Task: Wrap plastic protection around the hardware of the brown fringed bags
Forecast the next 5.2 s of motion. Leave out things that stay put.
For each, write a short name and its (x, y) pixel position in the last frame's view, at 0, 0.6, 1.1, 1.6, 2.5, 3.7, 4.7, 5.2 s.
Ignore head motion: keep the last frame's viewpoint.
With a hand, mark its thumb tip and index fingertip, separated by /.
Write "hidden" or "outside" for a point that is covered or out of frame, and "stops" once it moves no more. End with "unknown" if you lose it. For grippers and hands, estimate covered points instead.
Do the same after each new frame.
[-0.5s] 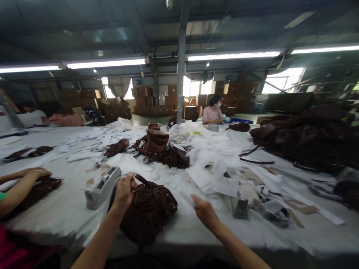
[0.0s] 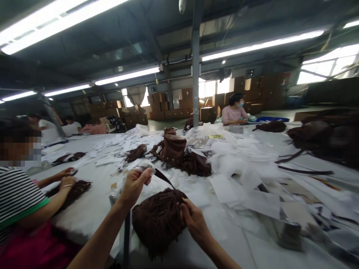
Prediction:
brown fringed bag: (159, 220) (169, 215) (163, 225) (167, 225) (162, 244) (207, 243) (210, 235) (207, 231)
clear plastic strap sleeve: (128, 213) (152, 182) (150, 204) (167, 229) (150, 261) (145, 211) (174, 226) (158, 207)
left hand: (151, 169)/(147, 182) (158, 179)/(156, 189) (175, 210)/(176, 216) (165, 226)/(157, 240) (151, 259)/outside (175, 180)/(168, 185) (191, 208)/(190, 203) unknown
right hand: (181, 204)/(177, 204) (187, 194)/(186, 193) (171, 200)/(171, 206) (179, 199)/(180, 212) (188, 220)/(184, 226) (218, 227)/(213, 231) (193, 196)/(197, 204) (202, 191)/(202, 199)

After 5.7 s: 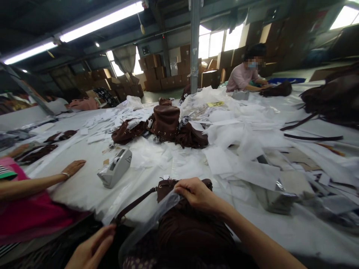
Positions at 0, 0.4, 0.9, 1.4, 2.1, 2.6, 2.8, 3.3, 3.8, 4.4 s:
brown fringed bag: (191, 232) (197, 228) (195, 220) (193, 217) (213, 207) (211, 207) (212, 206) (205, 208) (202, 213) (194, 226)
clear plastic strap sleeve: (147, 225) (177, 193) (177, 190) (186, 185) (183, 189) (180, 192) (181, 192) (176, 194) (165, 199) (147, 222)
right hand: (176, 189)/(173, 196) (192, 184)/(190, 189) (193, 189)/(195, 193) (200, 194)/(195, 186) (217, 180)/(213, 180) (217, 183)/(215, 183) (217, 183)/(215, 184) (217, 188)/(210, 181) (202, 171)/(196, 167) (197, 177)/(195, 173)

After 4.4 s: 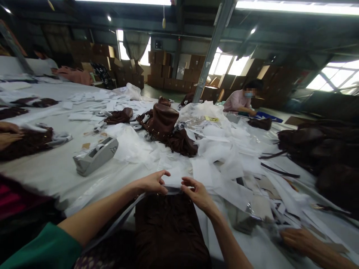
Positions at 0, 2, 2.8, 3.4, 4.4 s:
brown fringed bag: (170, 232) (176, 212) stops
clear plastic strap sleeve: (123, 220) (19, 204) (63, 184) (84, 199) (109, 181)
left hand: (167, 192)/(171, 176) outside (28, 172)/(37, 172) (61, 195)/(65, 189) (91, 164)/(114, 161)
right hand: (184, 184)/(182, 179) (102, 135)/(106, 137) (92, 181)/(97, 185) (94, 207)/(110, 201) (109, 184)/(114, 192)

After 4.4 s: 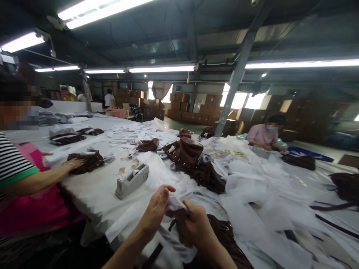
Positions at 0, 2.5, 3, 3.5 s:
clear plastic strap sleeve: (175, 205) hidden hidden (186, 209)

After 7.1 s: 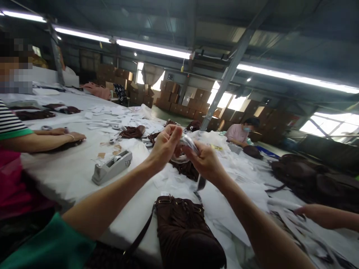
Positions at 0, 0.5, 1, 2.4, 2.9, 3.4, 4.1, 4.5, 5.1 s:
clear plastic strap sleeve: (184, 148) (201, 157) (207, 157) (184, 171) (182, 185) (186, 178) (188, 174) (191, 162) (195, 169)
left hand: (183, 123)/(185, 131) (216, 143)/(210, 146) (224, 148)/(217, 148) (191, 164)/(189, 167) unknown
right hand: (185, 145)/(187, 151) (199, 160)/(201, 164) (206, 158)/(208, 162) (208, 178)/(201, 174) (199, 189)/(209, 187) (187, 185)/(186, 182) (187, 175)/(186, 176) (191, 166)/(188, 170) (195, 169)/(193, 171)

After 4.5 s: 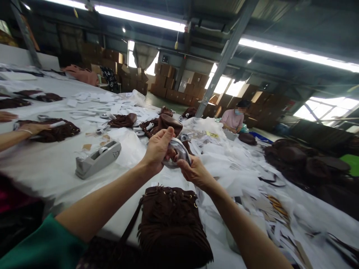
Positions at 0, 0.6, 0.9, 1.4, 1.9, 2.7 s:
clear plastic strap sleeve: (177, 153) (184, 161) (184, 164) (185, 169) (179, 177) (178, 179)
left hand: (178, 130)/(178, 140) (190, 137)/(187, 144) (200, 154)/(194, 155) (195, 161)/(190, 162) (186, 168)/(178, 173) (178, 171)/(172, 179)
right hand: (177, 159)/(176, 162) (184, 160)/(182, 163) (184, 164)/(186, 166) (181, 173)/(184, 174) (180, 179)/(182, 178) (197, 168)/(194, 170)

